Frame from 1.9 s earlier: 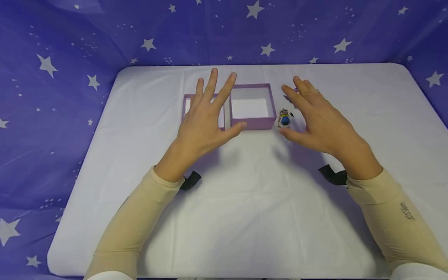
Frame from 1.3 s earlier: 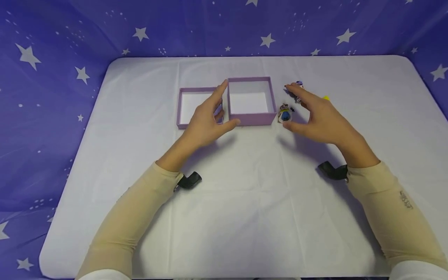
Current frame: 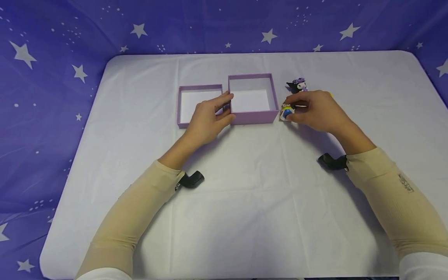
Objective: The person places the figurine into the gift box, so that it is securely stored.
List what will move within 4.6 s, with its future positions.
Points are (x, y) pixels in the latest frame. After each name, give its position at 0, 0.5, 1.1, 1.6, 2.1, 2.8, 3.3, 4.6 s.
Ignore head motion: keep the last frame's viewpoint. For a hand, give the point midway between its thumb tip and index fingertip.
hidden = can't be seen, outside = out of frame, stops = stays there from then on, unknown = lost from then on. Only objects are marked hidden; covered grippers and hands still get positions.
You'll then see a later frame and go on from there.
small blue, yellow and white figurine: (287, 112) (289, 109) (288, 100) (273, 99) (257, 100) (244, 103) (236, 107) (236, 109)
right hand: (287, 110) (288, 108) (288, 99) (272, 97) (255, 99) (242, 102) (237, 107) (253, 94)

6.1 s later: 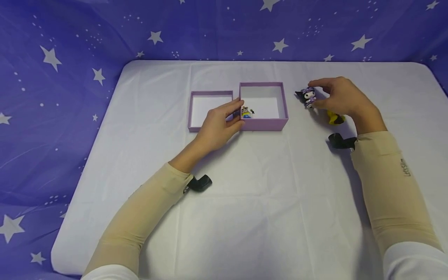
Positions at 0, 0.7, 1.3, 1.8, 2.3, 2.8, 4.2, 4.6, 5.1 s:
black and purple Kuromi figurine: (308, 97) (304, 97) (302, 91) (291, 85) (274, 94) (262, 99) (256, 104) stops
right hand: (311, 92) (304, 95) (302, 88) (292, 84) (274, 91) (262, 96) (259, 99) (280, 91) (314, 92)

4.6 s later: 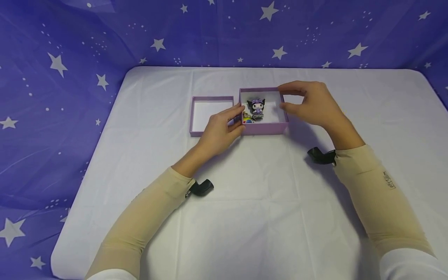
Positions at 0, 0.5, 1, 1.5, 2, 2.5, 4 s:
yellow-haired figurine: (334, 120) (334, 120) (334, 120) (332, 120) (328, 117) (318, 106) (271, 112)
right hand: (280, 96) (313, 97) (333, 110) (331, 116) (326, 112) (315, 103) (268, 111)

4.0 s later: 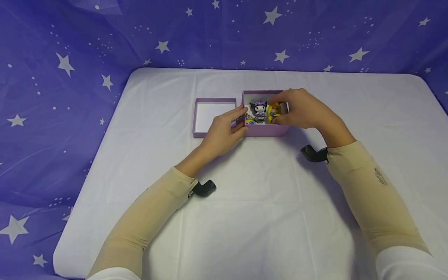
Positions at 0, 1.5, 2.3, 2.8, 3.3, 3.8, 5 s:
purple gift box lid: (214, 117) (214, 117) (215, 116) (214, 117) (209, 98) (240, 82) (273, 79)
left hand: (247, 118) (227, 100) (202, 114) (202, 118) (191, 96) (218, 81) (255, 79)
right hand: (271, 113) (237, 91) (220, 113) (219, 115) (227, 95) (263, 78) (293, 79)

